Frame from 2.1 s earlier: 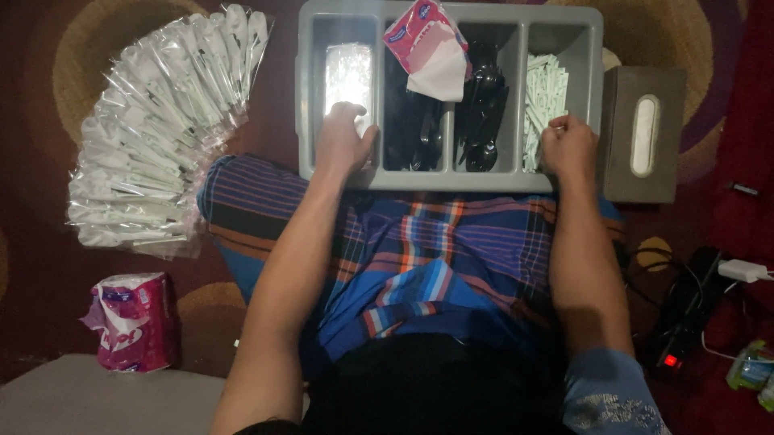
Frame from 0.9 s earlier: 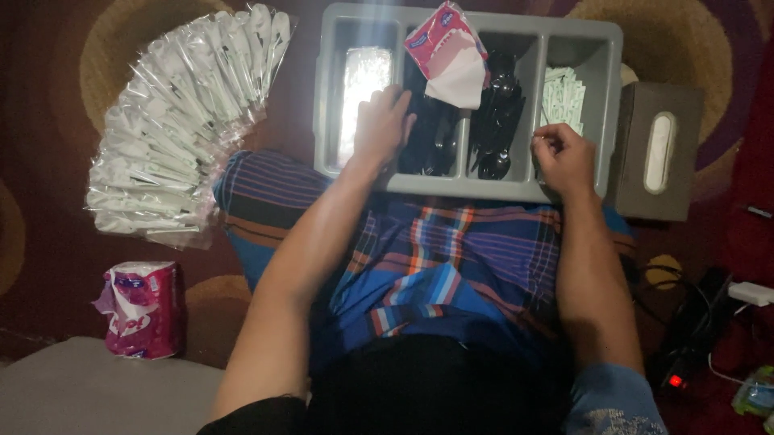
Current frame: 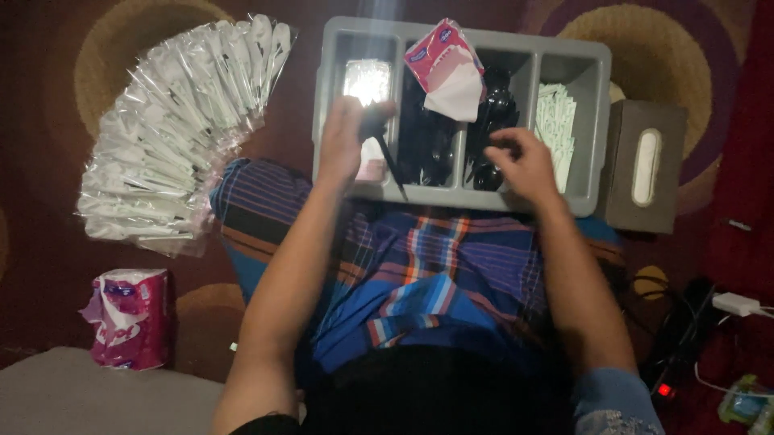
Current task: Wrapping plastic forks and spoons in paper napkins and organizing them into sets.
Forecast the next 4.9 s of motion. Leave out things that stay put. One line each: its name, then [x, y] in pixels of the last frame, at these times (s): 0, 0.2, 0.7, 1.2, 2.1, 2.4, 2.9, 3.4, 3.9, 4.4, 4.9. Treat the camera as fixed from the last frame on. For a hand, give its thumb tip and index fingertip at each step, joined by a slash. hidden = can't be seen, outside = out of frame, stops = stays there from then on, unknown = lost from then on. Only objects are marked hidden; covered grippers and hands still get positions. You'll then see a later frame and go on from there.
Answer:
black plastic fork: [385, 151] [356, 155] [404, 159] [440, 142] [436, 143] [437, 146] [438, 145] [441, 144] [436, 147] [433, 148] [433, 156]
white paper napkin: [456, 93] [456, 93] [452, 107] [451, 124] [443, 134] [440, 136] [439, 136] [442, 135] [433, 141] [431, 143] [432, 153]
left hand: [355, 102]/[371, 104] [333, 115]/[350, 124] [409, 170]/[389, 133] [431, 159]/[433, 142] [432, 160]/[419, 155] [433, 161]/[410, 162] [433, 161]/[411, 163] [435, 165]/[412, 158] [434, 173]/[417, 160] [431, 176]/[419, 170] [428, 184]/[417, 176]
right hand: [487, 152]/[494, 139] [463, 123]/[488, 107] [470, 134]/[472, 137] [457, 154]/[460, 153] [444, 160]/[451, 158] [441, 164]/[451, 154] [436, 169]/[450, 153] [438, 168]/[452, 151] [431, 175]/[446, 158] [435, 174]/[441, 165] [445, 165]/[447, 156]

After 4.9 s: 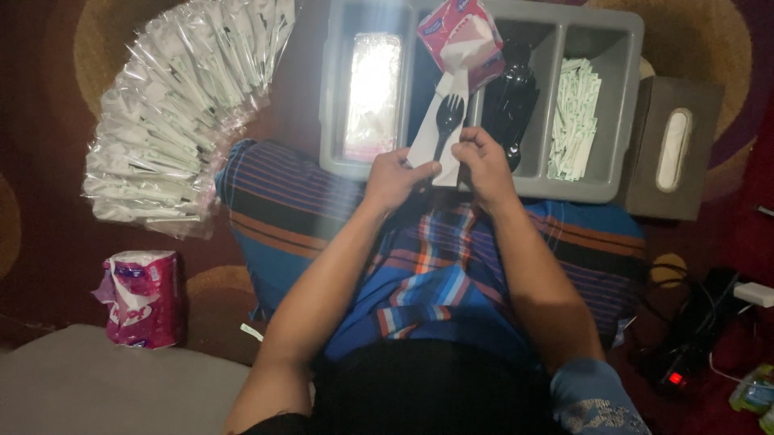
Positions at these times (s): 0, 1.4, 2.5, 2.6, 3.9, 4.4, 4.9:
black plastic fork: [441, 138] [436, 151] [436, 191] [438, 188] [481, 179] stops
white paper napkin: [440, 135] [437, 140] [423, 196] [427, 196] [475, 177] [481, 173] [487, 173]
small pink tissue pack: [461, 40] [450, 29] [464, 18] [468, 18] [480, 40] stops
left hand: [436, 168]/[424, 159] [430, 182]/[428, 171] [416, 224]/[425, 205] [418, 219]/[426, 201] [463, 208]/[457, 198] [467, 206]/[456, 201] [470, 209]/[457, 205]
right hand: [454, 147]/[456, 138] [474, 59]/[485, 52] [477, 87]/[461, 44] [477, 88]/[459, 49] [522, 144]/[484, 137] [518, 151]/[499, 133] [525, 150]/[510, 133]

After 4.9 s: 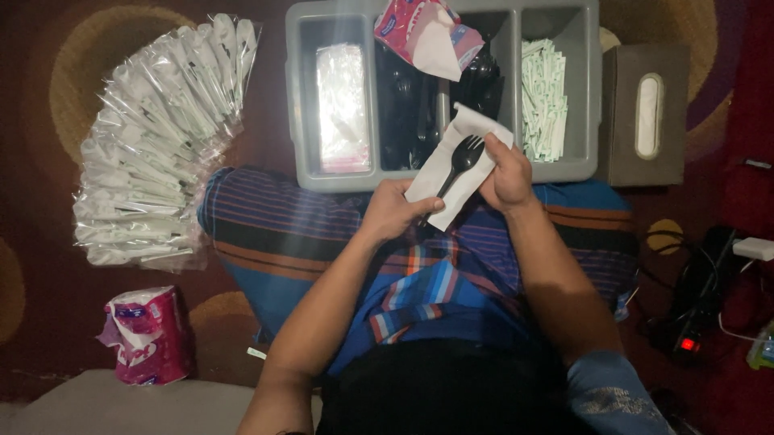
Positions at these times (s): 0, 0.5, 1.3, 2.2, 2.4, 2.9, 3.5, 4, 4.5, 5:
black plastic fork: [452, 176] [437, 170] [430, 162] [450, 152] [431, 163] [421, 173] [421, 173] [429, 171] [424, 173] [413, 177]
white paper napkin: [457, 167] [440, 160] [431, 153] [454, 139] [433, 154] [426, 167] [425, 167] [434, 164] [427, 168] [416, 173]
left hand: [443, 206]/[431, 203] [434, 193]/[422, 196] [430, 182]/[419, 184] [407, 166]/[407, 160] [399, 148]/[395, 131] [413, 156]/[408, 147] [414, 159]/[420, 147] [425, 175]/[433, 152] [411, 154]/[399, 136] [405, 153]/[400, 147]
right hand: [493, 139]/[476, 123] [455, 163]/[446, 155] [435, 179]/[436, 146] [445, 163]/[459, 131] [427, 180]/[433, 150] [421, 191]/[421, 163] [422, 191]/[422, 164] [428, 188]/[432, 142] [425, 190]/[426, 141] [421, 199]/[464, 128]

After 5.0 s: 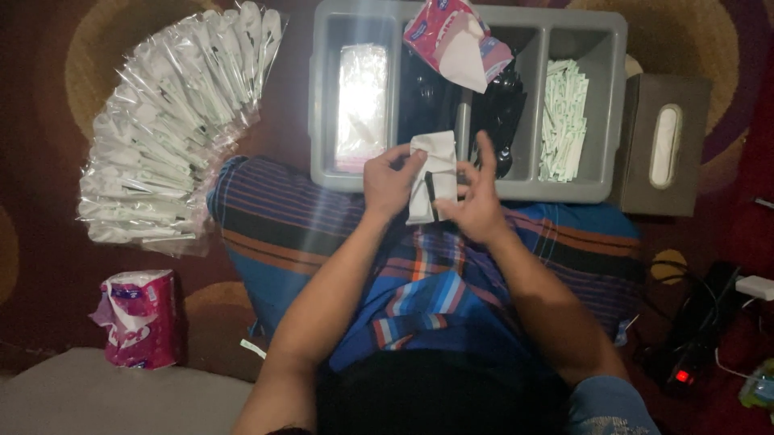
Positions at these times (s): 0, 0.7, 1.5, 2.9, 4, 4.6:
black plastic fork: [429, 180] [431, 188] [432, 186] [438, 199] [409, 167] [405, 164]
white paper napkin: [432, 176] [429, 184] [427, 183] [437, 195] [409, 163] [406, 163]
left hand: [423, 156]/[418, 149] [429, 160]/[423, 157] [426, 160]/[423, 153] [445, 172]/[439, 164] [399, 135]/[392, 132] [393, 132]/[386, 128]
right hand: [435, 203]/[485, 135] [430, 201]/[430, 159] [433, 195]/[430, 166] [446, 181]/[454, 176] [435, 189]/[443, 169] [430, 201]/[429, 193]

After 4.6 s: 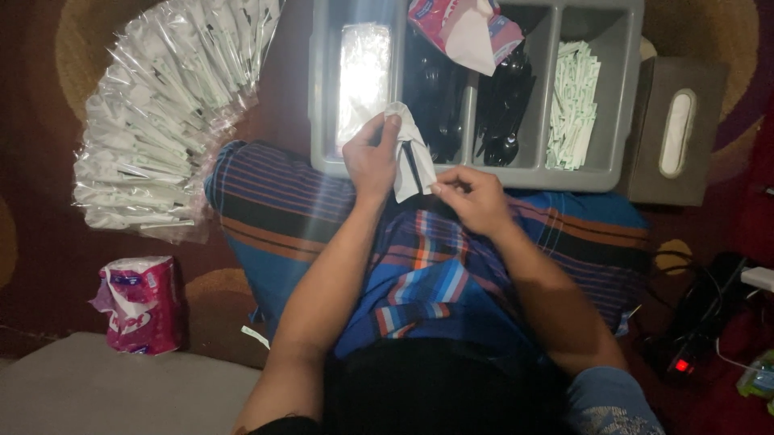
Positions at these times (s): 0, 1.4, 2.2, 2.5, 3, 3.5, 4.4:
black plastic fork: [409, 151] [418, 166] [465, 134] [470, 131] stops
white paper napkin: [410, 150] [416, 165] [466, 129] [472, 126] stops
left hand: [398, 118]/[389, 114] [418, 134]/[415, 130] [454, 174]/[437, 152] [440, 163]/[441, 160] [449, 169]/[449, 168] [456, 175]/[457, 171] [456, 175]/[448, 164]
right hand: [434, 189]/[434, 182] [420, 208]/[422, 150] [455, 178]/[478, 119] [451, 171]/[484, 116] [456, 173]/[482, 117] [465, 157]/[484, 117] [457, 167]/[486, 111]

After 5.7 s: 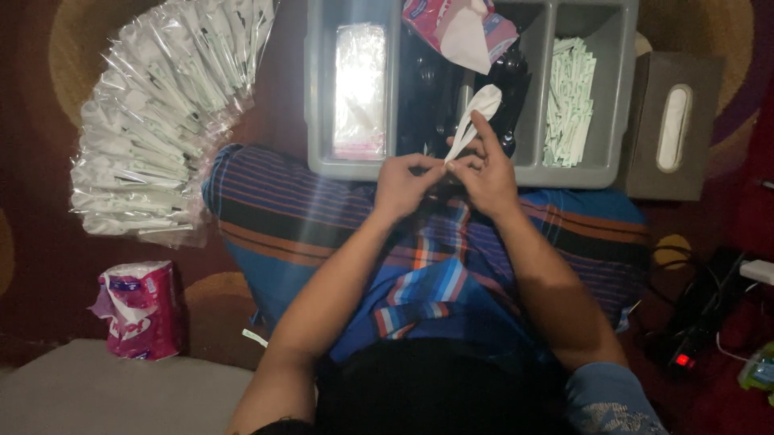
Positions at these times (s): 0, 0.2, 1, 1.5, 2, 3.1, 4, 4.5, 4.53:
black plastic fork: [468, 128] [466, 128] [472, 128] [681, 81] [676, 88] [573, 98] [458, 126] stops
white paper napkin: [470, 124] [467, 123] [474, 123] [688, 78] [684, 83] [579, 92] [460, 118] stops
paper-wrapped toothpick: hidden hidden hidden hidden hidden [434, 129] [448, 156] stops
left hand: [443, 170]/[441, 167] [442, 174]/[441, 167] [455, 178]/[451, 155] [510, 134]/[509, 129] [567, 84]/[554, 88] [444, 158]/[433, 126] [444, 167]/[438, 159] stops
right hand: [451, 164]/[480, 113] [449, 165]/[476, 112] [459, 163]/[484, 110] [641, 106]/[710, 67] [635, 111]/[701, 75] [544, 129]/[597, 81] [453, 165]/[464, 109] [454, 171]/[464, 111] [454, 171]/[464, 110]

